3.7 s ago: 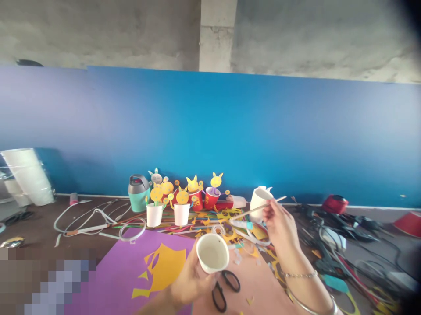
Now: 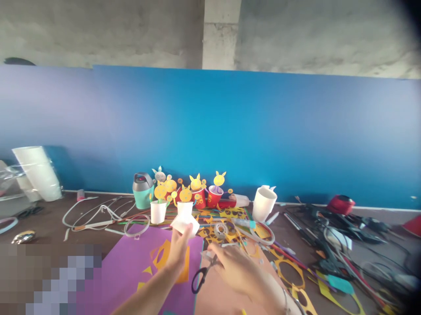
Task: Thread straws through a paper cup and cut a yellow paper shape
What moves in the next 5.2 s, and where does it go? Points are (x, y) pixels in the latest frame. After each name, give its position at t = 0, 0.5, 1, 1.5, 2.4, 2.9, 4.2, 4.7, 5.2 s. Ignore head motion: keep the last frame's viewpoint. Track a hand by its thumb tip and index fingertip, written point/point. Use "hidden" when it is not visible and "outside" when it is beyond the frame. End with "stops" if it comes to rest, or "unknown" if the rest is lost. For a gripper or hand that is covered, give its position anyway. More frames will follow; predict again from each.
white paper cup: (185, 225) (198, 235) (197, 231) (199, 233) (203, 240) (204, 240) (179, 214) (183, 221) (200, 228)
thin wooden stick: (245, 248) (245, 248) (240, 229) (259, 217) (228, 246) (217, 251) (210, 234) (215, 204) (206, 216)
left hand: (193, 222)/(188, 218) (207, 240)/(196, 224) (207, 238)/(194, 223) (209, 239)/(195, 225) (209, 242)/(200, 229) (206, 241)/(200, 229) (172, 211)/(179, 207) (176, 215)/(190, 218) (190, 223)/(216, 232)
right hand: (224, 263)/(209, 253) (247, 243)/(237, 227) (242, 229)/(236, 224) (247, 212)/(243, 222) (213, 241)/(212, 249) (205, 252)/(205, 247) (228, 236)/(234, 253) (216, 227)/(226, 232) (203, 242)/(217, 243)

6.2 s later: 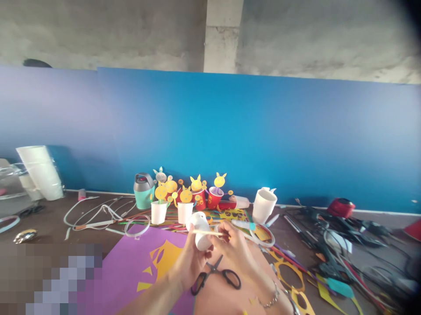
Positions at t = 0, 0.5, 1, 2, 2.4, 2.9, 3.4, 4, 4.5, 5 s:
white paper cup: (201, 231) (201, 231) (206, 232) (210, 227) (209, 228) (219, 241) (213, 246) stops
thin wooden stick: (209, 233) (207, 220) (216, 212) (199, 228) (211, 216) (248, 234) (235, 253) stops
blue straw: hidden hidden hidden hidden hidden hidden hidden hidden (205, 217) (194, 228)
left hand: (195, 224)/(210, 232) (199, 229)/(211, 229) (214, 241)/(203, 225) (208, 240)/(202, 228) (200, 230)/(198, 234) (206, 240)/(208, 226) (214, 256)/(211, 229) (201, 235)/(204, 229) (196, 223)/(200, 226) (193, 222)/(192, 228)
right hand: (211, 236)/(222, 240) (214, 244)/(222, 241) (211, 245)/(210, 222) (217, 237)/(211, 230) (225, 227)/(226, 226) (259, 241)/(265, 244) unknown

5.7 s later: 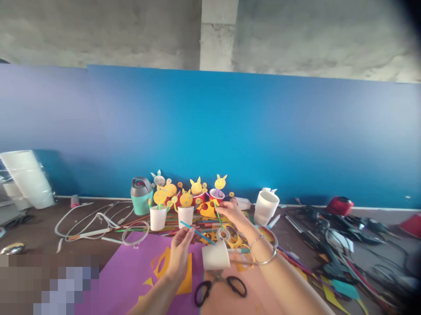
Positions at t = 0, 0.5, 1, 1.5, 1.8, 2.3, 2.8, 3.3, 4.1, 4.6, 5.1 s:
green straw: (218, 215) (232, 227) (216, 211) (201, 231) (201, 232) (199, 230) stops
right hand: (216, 209)/(218, 213) (227, 225)/(224, 222) (215, 220)/(217, 224) unknown

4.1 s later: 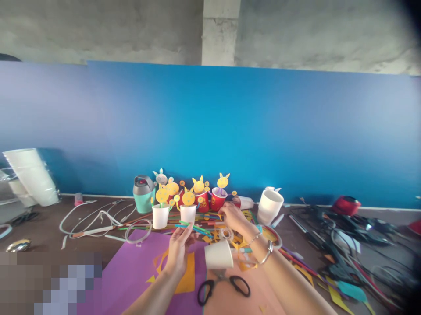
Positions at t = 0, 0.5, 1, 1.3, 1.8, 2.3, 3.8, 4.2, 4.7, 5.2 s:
blue straw: (193, 229) (193, 230) (194, 230) (194, 230) (194, 231) (194, 230) (194, 229) (202, 224) (205, 221) (207, 223)
green straw: (198, 229) (198, 229) (199, 230) (199, 230) (199, 231) (198, 230) (199, 229) (206, 225) (210, 222) (210, 222)
white straw: hidden hidden hidden hidden hidden hidden (225, 213) (202, 216) (205, 213) (226, 199)
left hand: (195, 228)/(192, 227) (195, 228)/(192, 228) (195, 227)/(192, 228) (196, 228)/(192, 229) (195, 227)/(192, 229) (195, 228)/(191, 229) (195, 225)/(193, 229) (205, 217)/(202, 219) (209, 214)/(206, 216) (211, 214)/(208, 218)
right hand: (225, 215)/(219, 217) (222, 217)/(218, 218) (231, 213)/(226, 216) (227, 213)/(223, 215) (222, 215)/(216, 216) (227, 216)/(220, 216) (246, 223)/(246, 226) (229, 246)/(223, 243) (226, 239)/(219, 243) (227, 217)/(218, 210)

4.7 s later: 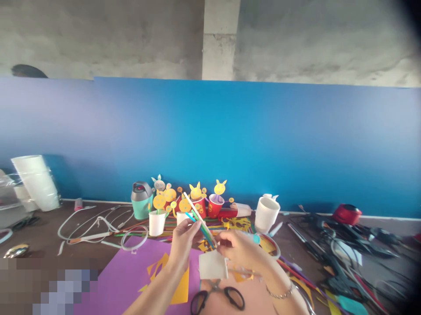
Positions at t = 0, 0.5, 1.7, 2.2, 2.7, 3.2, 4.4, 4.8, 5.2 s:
blue straw: (200, 228) (201, 231) (217, 259) (216, 258) (214, 262) (212, 268) (216, 256) stops
green straw: (204, 229) (205, 230) (221, 259) (221, 256) (222, 261) (222, 264) (221, 253) stops
white straw: (201, 220) (221, 206) (226, 271) (222, 272) (220, 273) (221, 278) (218, 260) (219, 273) (219, 273)
left hand: (204, 221)/(201, 223) (205, 221)/(203, 225) (226, 250)/(218, 250) (225, 245)/(225, 248) (224, 250)/(221, 254) (223, 253)/(223, 258) (222, 238)/(224, 244) stops
right hand: (220, 248)/(213, 251) (221, 224)/(212, 218) (213, 239)/(218, 241) (209, 234)/(220, 239) (211, 237)/(218, 248) (209, 238)/(215, 247) (213, 228)/(220, 240) (211, 231)/(219, 242) (211, 231)/(218, 240)

